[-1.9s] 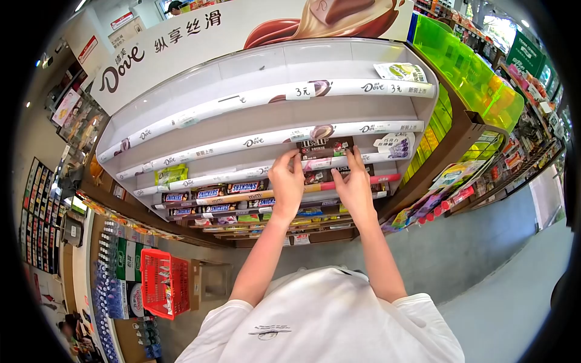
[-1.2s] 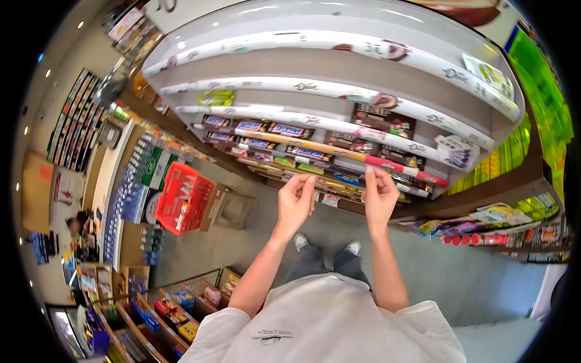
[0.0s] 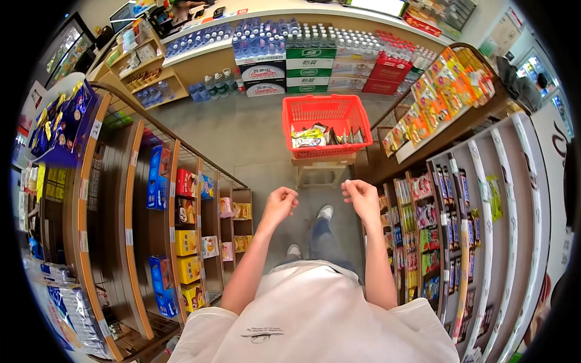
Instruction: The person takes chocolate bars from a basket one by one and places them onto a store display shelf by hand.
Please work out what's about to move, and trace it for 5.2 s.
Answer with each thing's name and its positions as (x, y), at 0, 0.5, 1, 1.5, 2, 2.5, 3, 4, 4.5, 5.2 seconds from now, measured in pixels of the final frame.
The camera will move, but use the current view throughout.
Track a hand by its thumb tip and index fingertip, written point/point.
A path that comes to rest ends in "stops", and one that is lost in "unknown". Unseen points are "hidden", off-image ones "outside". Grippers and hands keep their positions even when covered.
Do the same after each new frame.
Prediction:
green Dove chocolate bar: (308, 134) (308, 134) (308, 134) (307, 133) (308, 135) (307, 94) (280, 53) (280, 50) (436, 153) (479, 239)
left hand: (294, 192)/(296, 196) (295, 145)/(295, 149) (291, 116)/(291, 116) (299, 134)/(301, 127) (300, 136)/(301, 133) (297, 96)/(297, 99) (257, 59)/(262, 60) (243, 50)/(251, 55) (404, 118)/(412, 128) (469, 227)/(473, 214)
right hand: (347, 181)/(343, 185) (338, 124)/(338, 124) (319, 122)/(322, 119) (315, 136)/(312, 130) (316, 139)/(314, 133) (318, 96)/(316, 99) (300, 54)/(292, 57) (321, 65)/(320, 66) (452, 189)/(450, 189) (470, 263)/(471, 258)

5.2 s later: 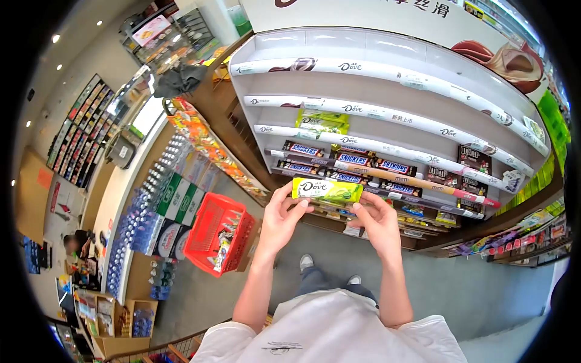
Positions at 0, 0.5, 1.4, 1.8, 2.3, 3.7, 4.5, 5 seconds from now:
green Dove chocolate bar: (327, 191) (313, 161) (354, 133) (368, 129) (323, 121) stops
left hand: (304, 202)/(300, 182) (294, 183)/(285, 154) (338, 165)/(342, 144) (354, 160)/(357, 138) (314, 143)/(309, 122) (203, 223)/(214, 227) (197, 281)/(201, 280) (202, 257)/(201, 255)
right hand: (357, 205)/(359, 193) (322, 181)/(338, 171) (362, 153)/(380, 139) (375, 154)/(392, 135) (327, 145)/(347, 125) (267, 198)/(273, 204) (220, 246)/(222, 245) (210, 240)/(209, 237)

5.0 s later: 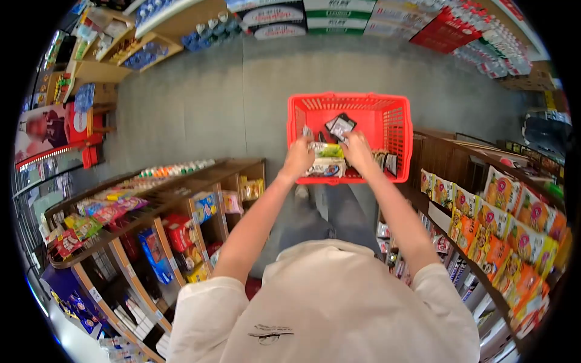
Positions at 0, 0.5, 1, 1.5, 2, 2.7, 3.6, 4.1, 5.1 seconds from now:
green Dove chocolate bar: (326, 150) (330, 151) (330, 146) (336, 142) (348, 154) (413, 282) (433, 347) (470, 337) (474, 327)
left hand: (310, 149)/(311, 140) (314, 148)/(315, 144) (314, 148)/(314, 148) (323, 141)/(322, 142) (320, 143)/(325, 139) (399, 277)/(409, 266) (421, 344)/(440, 342) (467, 332)/(484, 325) (458, 347)/(462, 345)
right hand: (343, 144)/(344, 136) (345, 151)/(343, 148) (342, 141)/(344, 140) (359, 130)/(358, 129) (383, 162)/(381, 157) (413, 297)/(417, 289) (418, 351)/(425, 352) (459, 346)/(465, 344) (443, 359)/(446, 354)

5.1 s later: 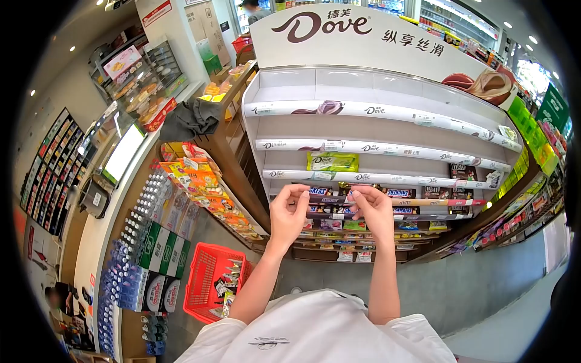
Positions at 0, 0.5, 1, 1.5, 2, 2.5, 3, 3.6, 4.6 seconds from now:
green Dove chocolate bar: (226, 301) (226, 301) (226, 301) (226, 301) (226, 301) (226, 301) (228, 301) (205, 300) (189, 300)
left hand: (306, 194)/(306, 189) (307, 259)/(307, 259) (246, 302)/(250, 300) (204, 338)/(207, 336) (211, 327)/(213, 326) (219, 310)/(219, 309) (226, 310)/(226, 308) (206, 309)/(204, 307) (182, 312)/(186, 312)
right hand: (356, 192)/(353, 190) (338, 223)/(345, 240) (264, 269)/(274, 284) (223, 314)/(225, 313) (212, 290)/(213, 287) (224, 292)/(223, 289) (230, 295)/(228, 294) (207, 291)/(205, 290) (191, 284)/(193, 285)

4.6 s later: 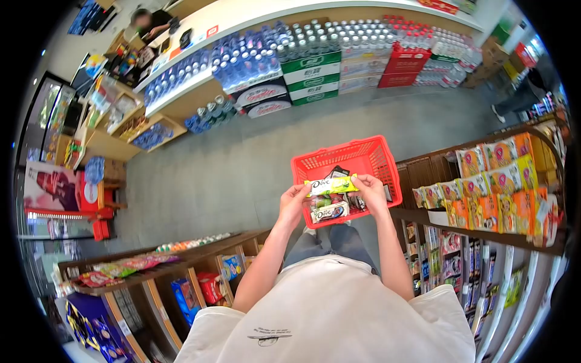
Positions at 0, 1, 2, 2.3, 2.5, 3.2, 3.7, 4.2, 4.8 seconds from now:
green Dove chocolate bar: (331, 185) (404, 259) (511, 287) (520, 262) (519, 259) stops
left hand: (307, 185)/(308, 186) (389, 243)/(393, 240) (496, 304)/(517, 283) (510, 272)/(525, 248) (508, 271)/(523, 248) (510, 268)/(521, 252) (495, 301)/(499, 298) (455, 297)/(457, 294) (354, 278)/(356, 275)
right hand: (354, 177)/(352, 178) (422, 275)/(422, 272) (502, 304)/(510, 298) (512, 281)/(520, 281) (510, 277)/(517, 277) (504, 276)/(515, 273) (500, 311)/(499, 305) (463, 307)/(463, 304) (396, 305)/(397, 299)

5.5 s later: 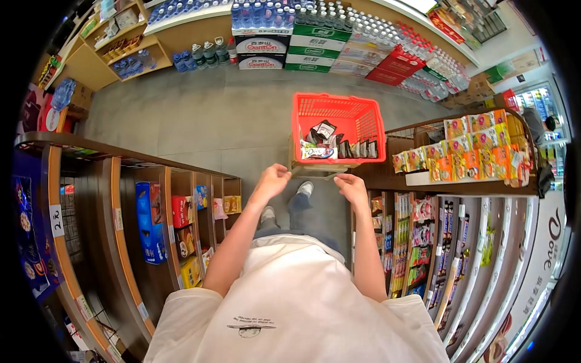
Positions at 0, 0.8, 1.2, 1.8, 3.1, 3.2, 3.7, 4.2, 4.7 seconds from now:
white and blue Dove chocolate bar: (319, 152) (320, 153) (320, 154) (334, 105) (400, 196) (410, 217) (416, 296) (413, 321) (411, 315)
left hand: (289, 173)/(284, 170) (307, 156)/(307, 146) (306, 158)/(305, 155) (321, 92)/(323, 97) (400, 189)/(400, 188) (412, 211)/(411, 210) (421, 295)/(419, 293) (418, 318)/(415, 315) (417, 312)/(414, 310)
right hand: (334, 179)/(337, 177) (332, 157)/(335, 145) (333, 160)/(334, 151) (357, 105)/(350, 108) (410, 213)/(409, 209) (420, 232)/(418, 229) (419, 309)/(417, 305) (413, 334)/(411, 331) (410, 328)/(409, 326)

